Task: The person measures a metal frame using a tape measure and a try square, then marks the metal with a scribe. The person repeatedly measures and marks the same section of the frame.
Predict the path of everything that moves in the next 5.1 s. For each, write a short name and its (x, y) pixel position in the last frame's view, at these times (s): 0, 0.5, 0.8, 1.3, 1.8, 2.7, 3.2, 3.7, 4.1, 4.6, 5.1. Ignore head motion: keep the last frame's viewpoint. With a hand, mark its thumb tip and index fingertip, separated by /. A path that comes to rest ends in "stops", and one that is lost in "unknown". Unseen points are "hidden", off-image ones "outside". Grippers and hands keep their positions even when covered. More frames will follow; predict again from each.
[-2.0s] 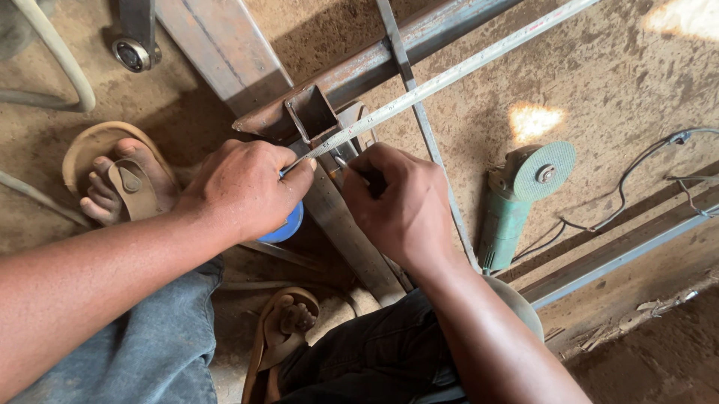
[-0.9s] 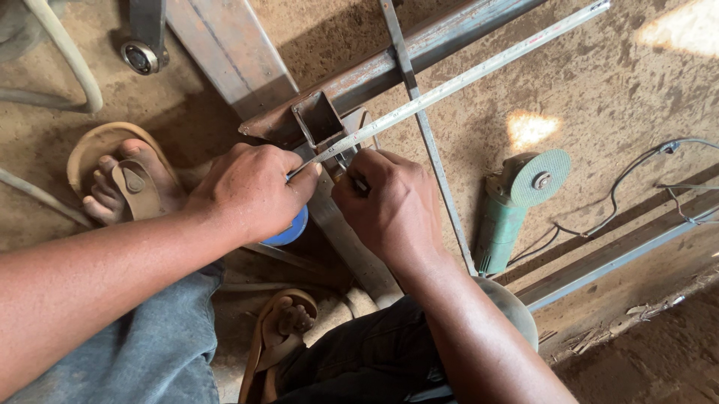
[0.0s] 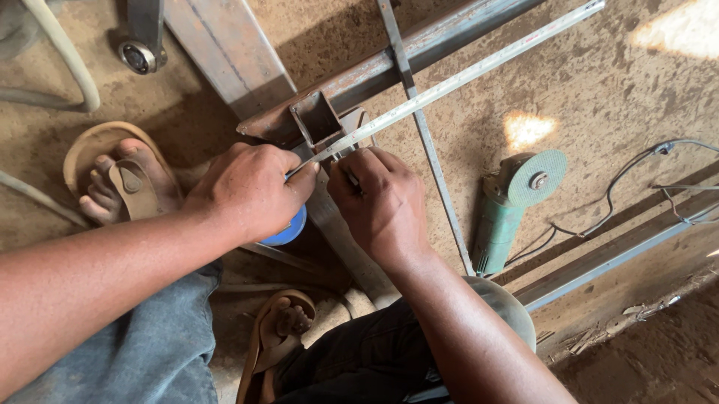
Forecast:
blue tape measure: (286, 227) (285, 224) (243, 200) (7, 231) (68, 31) (253, 226) (272, 225) (275, 219) (278, 220) stops
thin white scribe: (337, 159) (339, 162) (393, 133) (507, 145) (503, 138) hidden hidden hidden hidden hidden hidden
left hand: (316, 165)/(293, 181) (315, 163)/(296, 181) (267, 144)/(255, 167) (91, 132)/(104, 165) (86, 153)/(93, 184) (300, 172)/(281, 206) (317, 176)/(296, 205) (318, 169)/(295, 198) (319, 170)/(295, 200) (317, 171)/(296, 199) (315, 169)/(297, 193)
right hand: (332, 174)/(346, 170) (344, 175)/(361, 177) (395, 134)/(401, 149) (512, 141)/(506, 157) (509, 129)/(505, 150) (395, 123)/(385, 115) (370, 130)/(364, 148) (366, 131)/(360, 153) (366, 131)/(361, 159) (366, 133)/(360, 158) (375, 128)/(365, 152)

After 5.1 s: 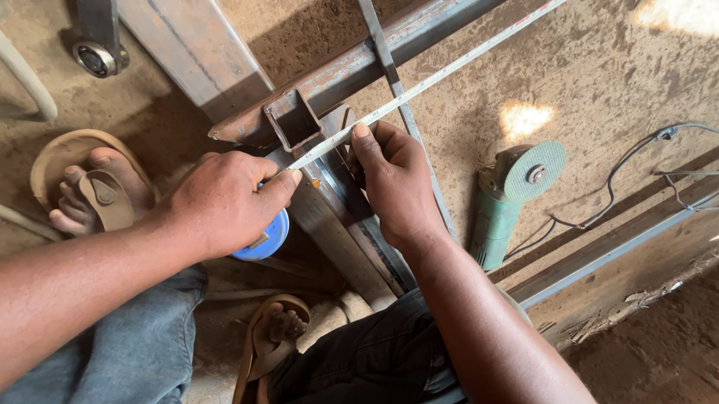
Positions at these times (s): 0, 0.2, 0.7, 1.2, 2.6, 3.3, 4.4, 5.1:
blue tape measure: (262, 235) (263, 235) (263, 235) (263, 235) (264, 235) (237, 247) stops
left hand: (296, 175)/(279, 200) (294, 175)/(278, 202) (295, 174)/(277, 199) (296, 174)/(273, 199) (295, 177)/(267, 201) (284, 191)/(266, 222) (283, 188)/(262, 218) (281, 188)/(259, 218)

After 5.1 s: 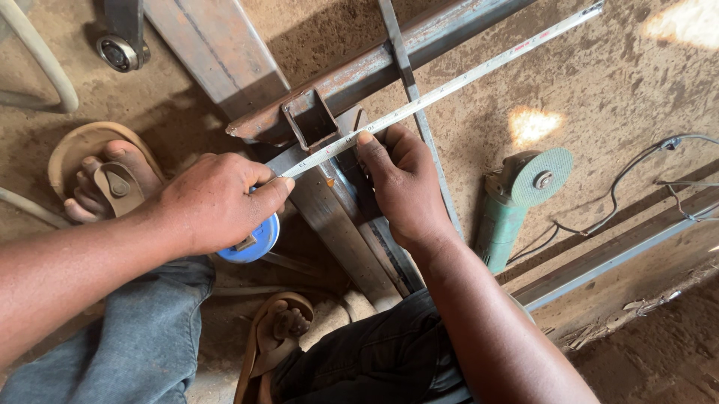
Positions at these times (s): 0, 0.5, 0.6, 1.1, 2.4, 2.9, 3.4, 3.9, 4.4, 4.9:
blue tape measure: (249, 238) (271, 234) (272, 233) (243, 216) hidden hidden hidden hidden hidden (233, 98)
metal try square: (288, 263) (288, 263) (288, 263) (288, 263) (237, 254) (311, 181) (319, 144) (316, 146) (314, 141) (310, 144)
left hand: (294, 184)/(271, 213) (309, 172)/(279, 204) (310, 171)/(278, 203) (283, 161)/(272, 180) (176, 162)/(155, 130) (298, 162)/(294, 141) (320, 136)/(315, 88) (322, 133)/(314, 93) (319, 129)/(280, 65) (324, 151)/(299, 134)
right hand: (363, 136)/(356, 149) (361, 136)/(354, 146) (361, 136)/(354, 149) (378, 126)/(365, 139) (291, 284)/(301, 281) (350, 267)/(367, 252) (342, 224)/(368, 214) (347, 223)/(368, 207) stops

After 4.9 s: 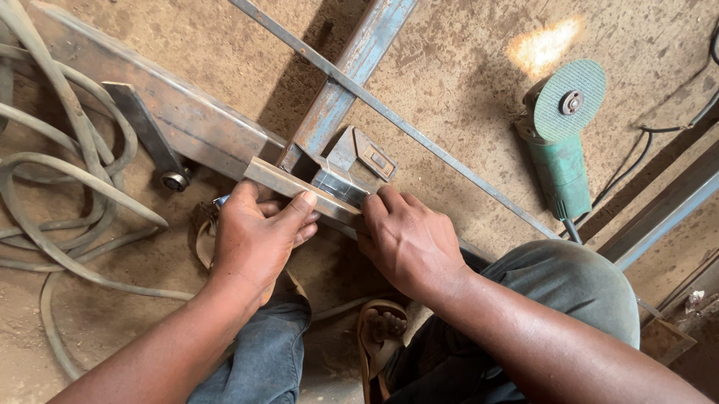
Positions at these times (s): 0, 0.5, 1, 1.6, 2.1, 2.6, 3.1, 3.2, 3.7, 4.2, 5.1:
left hand: (308, 195)/(292, 189) (307, 195)/(291, 188) (307, 195)/(292, 189) (307, 195)/(290, 188) (307, 192)/(287, 187) (308, 191)/(283, 175) stops

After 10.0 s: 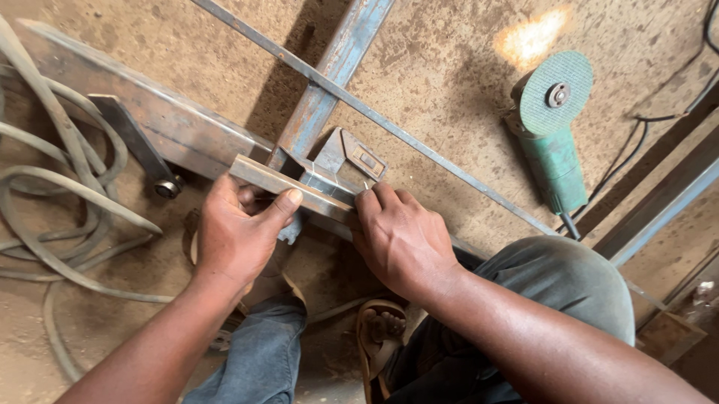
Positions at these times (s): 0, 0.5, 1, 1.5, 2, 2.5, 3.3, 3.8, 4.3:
thin white scribe: (366, 186) (366, 185) (386, 185) (407, 185) (431, 185) (330, 182) (322, 202) stops
metal try square: (292, 187) (293, 189) (304, 194) (317, 197) (319, 200) (309, 205) (292, 195) stops
left hand: (297, 194)/(273, 174) (320, 206)/(316, 218) (324, 206)/(316, 217) (326, 204)/(315, 219) (325, 206)/(315, 218) (317, 212)/(312, 219) stops
right hand: (357, 228)/(372, 210) (356, 234)/(372, 209) (368, 249)/(403, 226) (407, 234)/(430, 223) (398, 181)/(396, 169) (337, 185)/(328, 177) (342, 208)/(322, 200) (347, 214)/(330, 208) (345, 211)/(333, 210)

